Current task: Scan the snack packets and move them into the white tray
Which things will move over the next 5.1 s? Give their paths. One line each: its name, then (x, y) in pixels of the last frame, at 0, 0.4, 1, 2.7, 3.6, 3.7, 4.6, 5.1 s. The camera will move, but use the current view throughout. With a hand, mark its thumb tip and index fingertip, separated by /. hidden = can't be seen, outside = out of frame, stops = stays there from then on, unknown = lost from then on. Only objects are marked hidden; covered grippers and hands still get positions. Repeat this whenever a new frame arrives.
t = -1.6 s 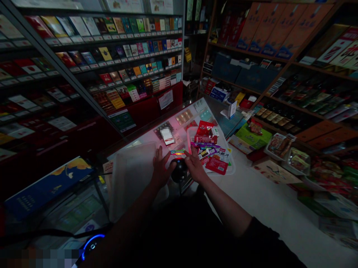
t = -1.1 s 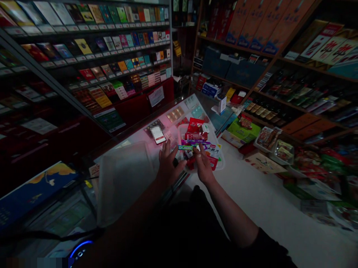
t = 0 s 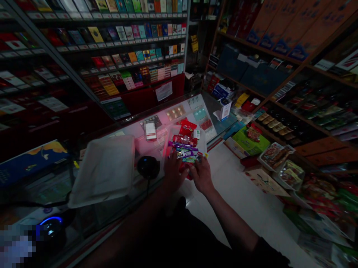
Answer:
beige flat snack packet: hidden hidden hidden (53, 173) (84, 134) (94, 130) (148, 137) (149, 139)
left hand: (186, 169)/(184, 158) (184, 175)/(184, 160) (125, 169)/(124, 154) (37, 167)/(47, 166) (76, 152)/(82, 153) (85, 148)/(90, 149) (137, 147)/(138, 148) unknown
right hand: (191, 166)/(193, 161) (188, 165)/(189, 159) (136, 163)/(143, 152) (57, 172)/(62, 178) (98, 147)/(102, 150) (108, 144)/(111, 147) (157, 147)/(157, 148) (156, 150)/(156, 151)

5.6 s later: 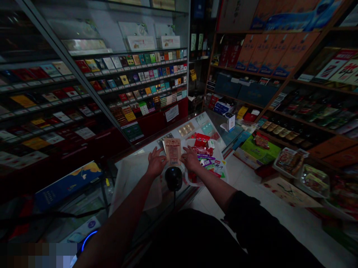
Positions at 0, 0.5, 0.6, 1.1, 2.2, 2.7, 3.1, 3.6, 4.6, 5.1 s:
beige flat snack packet: (173, 151) (181, 144) (186, 144) (208, 151) (220, 154) stops
left hand: (167, 160)/(168, 162) (175, 155)/(175, 157) (178, 155)/(179, 157) (203, 161)/(203, 162) (208, 176)/(209, 175) (203, 184)/(203, 181) (197, 185)/(196, 182) (201, 188)/(199, 175) (202, 182)/(198, 172) unknown
right hand: (181, 159)/(181, 160) (189, 154)/(188, 156) (193, 154)/(191, 157) (219, 156)/(216, 159) (226, 155)/(226, 159) (234, 156)/(231, 159) (232, 167)/(230, 168) (205, 172)/(202, 169) (204, 173)/(201, 170) (206, 173)/(207, 170)

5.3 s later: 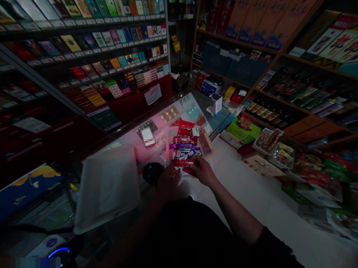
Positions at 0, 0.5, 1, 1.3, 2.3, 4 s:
red candy stick pack: (183, 162) (183, 154) (163, 152) (152, 153) (152, 155) (126, 167)
left hand: (179, 173)/(178, 164) (176, 169)/(174, 154) (162, 173)/(149, 153) (150, 179)/(135, 157) (143, 173)/(136, 157) (122, 167)/(116, 157)
right hand: (191, 166)/(191, 162) (190, 158)/(190, 154) (168, 173)/(171, 151) (153, 185)/(160, 151) unknown

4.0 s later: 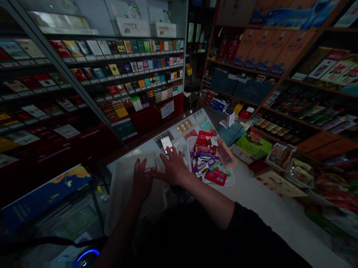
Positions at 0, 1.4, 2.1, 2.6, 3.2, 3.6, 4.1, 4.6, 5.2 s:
purple candy stick pack: (204, 155) (206, 155) (199, 153) (187, 153) (180, 156) (178, 155) (173, 159) (169, 163) (164, 164)
left hand: (153, 169)/(147, 159) (199, 152)/(203, 152) (190, 150)/(191, 151) (179, 153)/(176, 155) (169, 158)/(169, 155) (166, 157)/(166, 157) (160, 157)/(161, 158) (156, 161)/(157, 162) (149, 164)/(151, 164)
right hand: (151, 176)/(160, 154) (219, 154)/(215, 151) (214, 152)/(213, 150) (203, 152)/(203, 155) (196, 157)/(192, 155) (192, 154)/(190, 155) (187, 158)/(186, 158) (184, 161)/(182, 162) (177, 160)/(175, 162)

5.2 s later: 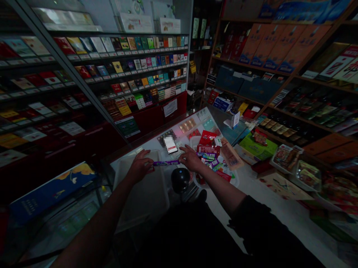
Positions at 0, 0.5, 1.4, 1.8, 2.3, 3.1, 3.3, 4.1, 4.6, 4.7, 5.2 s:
purple candy stick pack: (166, 163) (153, 172) (150, 191) (155, 193) stops
black and yellow candy pack: hidden hidden (206, 170) (206, 170) (206, 170) (206, 170) (206, 170) (210, 168) (203, 162) (198, 161) (184, 158)
left hand: (152, 163)/(153, 164) (137, 175)/(138, 175) (144, 192)/(145, 185) (175, 201)/(176, 196) (222, 214)/(222, 207) (209, 174)/(207, 172) (206, 172)/(205, 169) (210, 172)/(210, 171) (198, 165)/(197, 165) (193, 164)/(192, 164) (178, 160)/(178, 162)
right hand: (180, 160)/(178, 162) (166, 168)/(166, 168) (175, 198)/(173, 194) (216, 221)/(212, 214) (249, 263)/(242, 257) (249, 267)/(244, 263) (244, 262)/(239, 259) (218, 170)/(217, 172) (212, 165)/(212, 168) (209, 164)/(208, 167) (193, 159)/(192, 159)

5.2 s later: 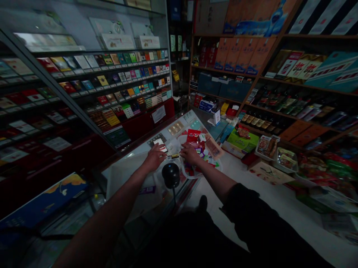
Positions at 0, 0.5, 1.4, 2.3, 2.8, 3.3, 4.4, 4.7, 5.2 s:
black and yellow candy pack: (173, 156) (172, 158) (172, 160) (166, 158) (146, 171) (141, 192) (147, 196) stops
left hand: (166, 157)/(167, 158) (167, 160)/(167, 161) (166, 160)/(167, 160) (158, 159)/(159, 160) (138, 172)/(140, 172) (133, 185)/(134, 185) (193, 164)/(194, 162) (191, 161)/(192, 160) (190, 161)/(190, 159)
right hand: (180, 154)/(179, 155) (179, 156)/(178, 156) (180, 156)/(179, 157) (172, 155)/(172, 155) (154, 168)/(153, 168) (146, 186)/(148, 184) (203, 157)/(202, 157) (205, 156)/(201, 154) (204, 154)/(202, 154)

